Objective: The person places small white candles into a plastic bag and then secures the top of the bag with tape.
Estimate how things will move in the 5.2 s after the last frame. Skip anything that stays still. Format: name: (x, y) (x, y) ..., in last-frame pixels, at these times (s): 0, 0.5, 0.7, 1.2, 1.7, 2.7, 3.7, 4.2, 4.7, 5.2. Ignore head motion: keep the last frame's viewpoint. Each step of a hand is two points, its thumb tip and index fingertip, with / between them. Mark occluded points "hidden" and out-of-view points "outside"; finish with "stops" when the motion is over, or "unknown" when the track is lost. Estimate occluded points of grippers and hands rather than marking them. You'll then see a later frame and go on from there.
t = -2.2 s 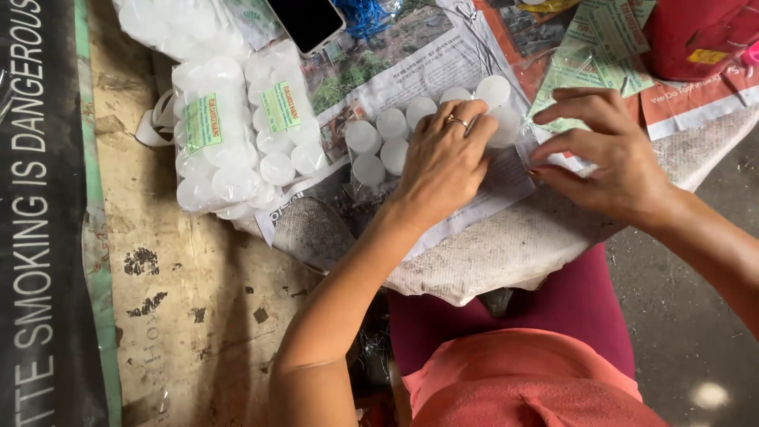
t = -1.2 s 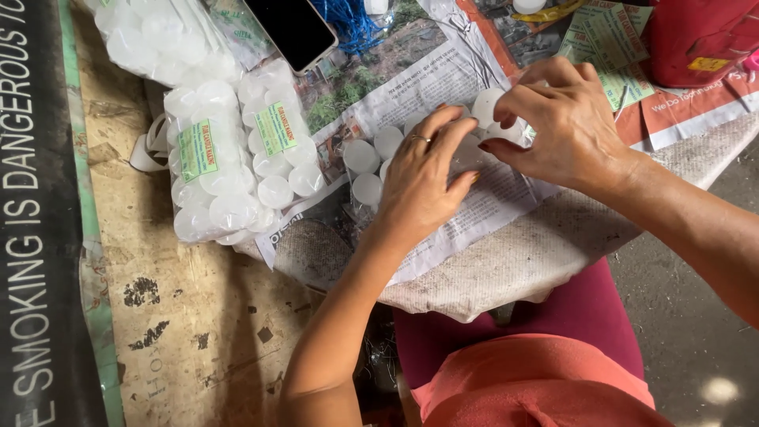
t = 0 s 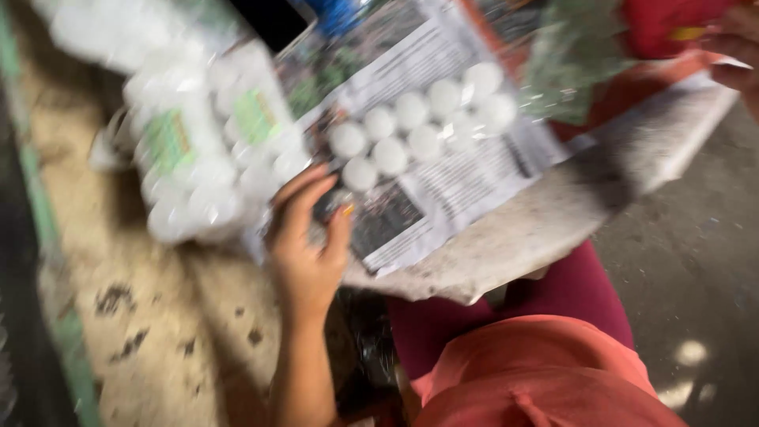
clear plastic bag of white candles: (420, 128) (426, 127) (425, 127) (417, 119) (421, 127) (435, 123) (420, 130) (412, 124) (430, 117) (451, 118)
left hand: (339, 201)/(331, 180) (396, 176)/(382, 178) (390, 175)/(378, 186) (384, 175)/(377, 187) (381, 175)/(368, 189) (334, 214)/(335, 205) (358, 192)/(355, 200) (349, 197)/(346, 207) (359, 186)/(353, 180) (515, 138)/(511, 130)

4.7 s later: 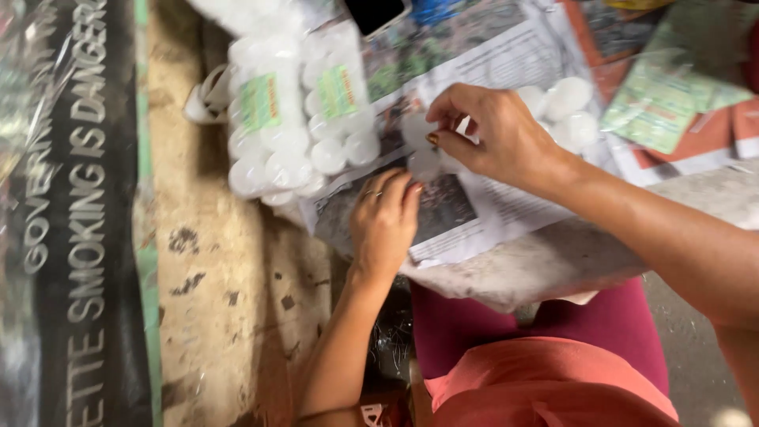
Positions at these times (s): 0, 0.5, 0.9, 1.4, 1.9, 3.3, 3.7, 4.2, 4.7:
clear plastic bag of white candles: (504, 128) (525, 132) (517, 136) (582, 76) (552, 120) (599, 91) (598, 100) (589, 98) (604, 96)
left hand: (417, 183)/(412, 176) (584, 163)/(583, 154) (597, 140)/(607, 143) (552, 28)/(550, 22) (491, 50)/(493, 4) (526, 33)/(510, 13) (623, 0)/(584, 16) outside outside
right hand: (441, 135)/(437, 121) (692, 87)/(712, 28) (671, 79)/(648, 42) (679, 55)/(664, 1) (576, 4)/(601, 9) outside outside outside outside

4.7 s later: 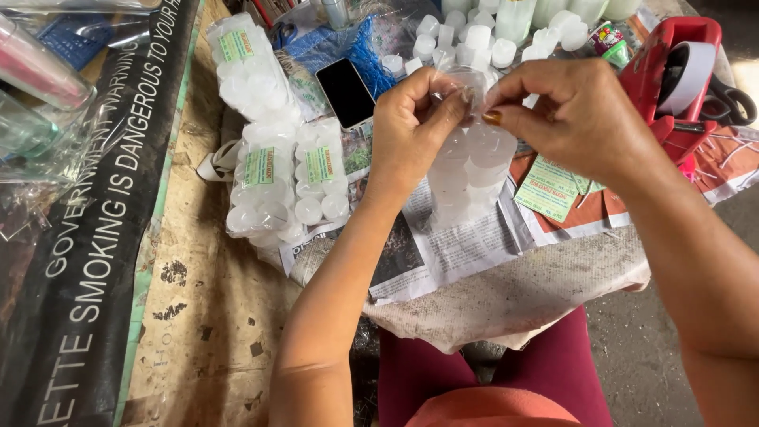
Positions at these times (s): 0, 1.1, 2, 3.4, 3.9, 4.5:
clear plastic bag of white candles: (471, 164) (475, 170) (481, 176) (471, 143) (462, 139) (449, 118)
left hand: (476, 95)/(461, 107) (454, 117)/(463, 116) (453, 130)/(467, 134) (456, 120)/(457, 110) (454, 119)/(453, 109) (454, 126)/(455, 120)
right hand: (489, 114)/(485, 110) (495, 90)/(475, 91) (495, 123)/(483, 121) (711, 121)/(702, 125) (705, 135)/(702, 142) (514, 64)/(530, 113)

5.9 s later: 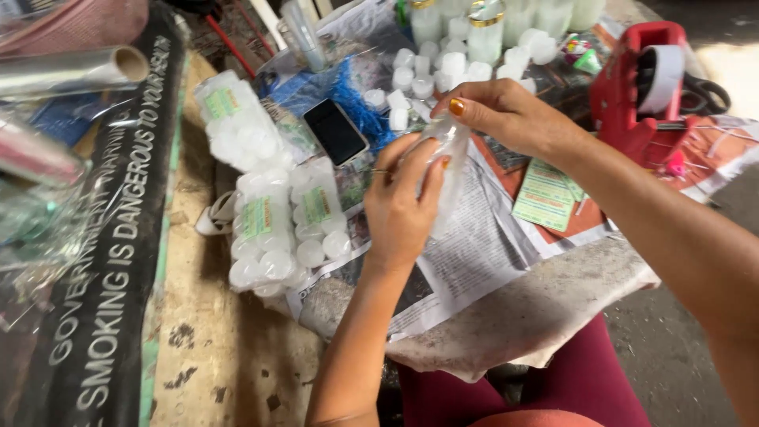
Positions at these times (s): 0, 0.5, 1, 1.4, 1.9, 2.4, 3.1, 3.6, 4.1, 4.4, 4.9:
left hand: (438, 159)/(436, 144) (431, 162)/(427, 151) (435, 163)/(429, 150) (444, 169)/(422, 165) (457, 167)/(443, 171) (458, 174)/(431, 166) (447, 181)/(422, 170) (444, 183)/(421, 174) (454, 186)/(435, 177) (457, 177)/(436, 172) (454, 176)/(431, 165)
right hand: (456, 105)/(441, 117) (708, 107)/(705, 118) (690, 136)/(687, 139) (611, 183)/(603, 184) (422, 144)/(456, 154) (454, 156)/(471, 148) (672, 122)/(678, 115) (643, 177)/(640, 178) (407, 139)/(454, 154) (426, 149)/(473, 142) (449, 158)/(465, 141)

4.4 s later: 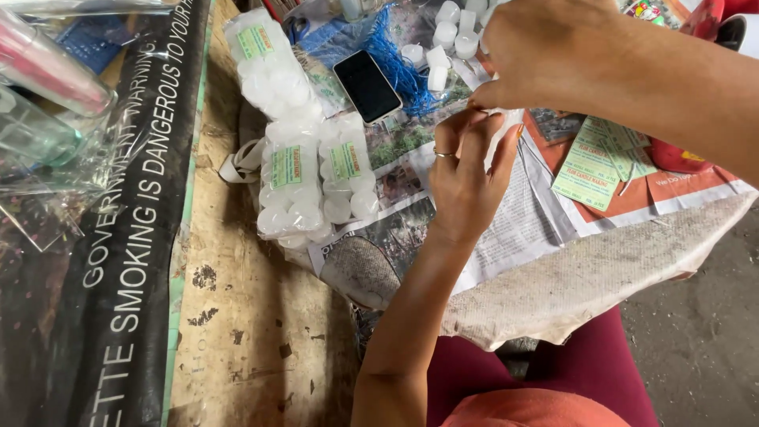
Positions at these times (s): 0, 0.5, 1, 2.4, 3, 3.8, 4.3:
clear plastic bag of white candles: (500, 128) (508, 99) (498, 130) (518, 121) (508, 129) (492, 100) (493, 125)
left hand: (515, 127)/(495, 118) (513, 125)/(492, 109) (511, 150)/(479, 83) (532, 125)/(530, 99) (526, 134)/(510, 110) (500, 128)/(468, 69) (500, 130)/(472, 101)
right hand: (482, 96)/(535, 92) (507, 106)/(526, 89) (499, 143)/(505, 107) (687, 159)/(678, 156) (527, 109)/(550, 110) (473, 142)/(487, 115) (615, 113)/(631, 66)

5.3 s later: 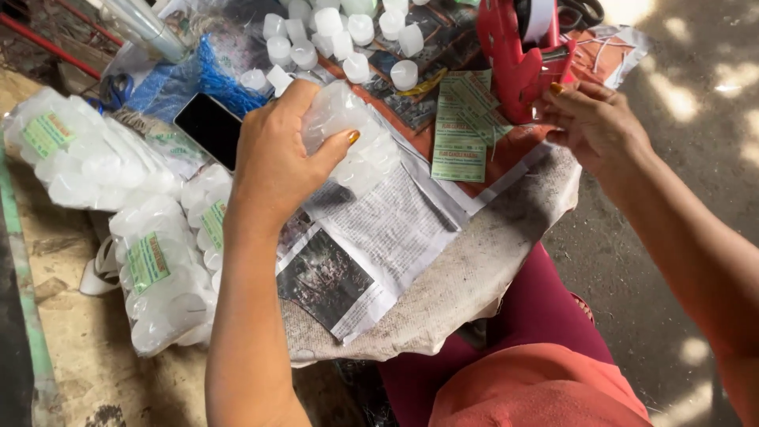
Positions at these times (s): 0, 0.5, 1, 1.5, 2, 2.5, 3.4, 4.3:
clear plastic bag of white candles: (352, 140) (358, 146) (345, 148) (360, 162) (310, 120) (348, 134) (358, 151) (364, 160)
left hand: (351, 133)/(320, 122) (368, 152)/(348, 107) (349, 146)/(325, 130) (368, 146)/(323, 58) (238, 179)/(171, 150) (352, 200)/(250, 138) (365, 128)/(344, 116) (376, 154)/(358, 121)
right hand: (539, 105)/(543, 97) (365, 95)/(403, 104) (354, 112)/(359, 103) (353, 112)/(326, 108) (401, 140)/(398, 149) (370, 142)/(357, 105) (547, 40)/(554, 38) (399, 57)/(439, 102)

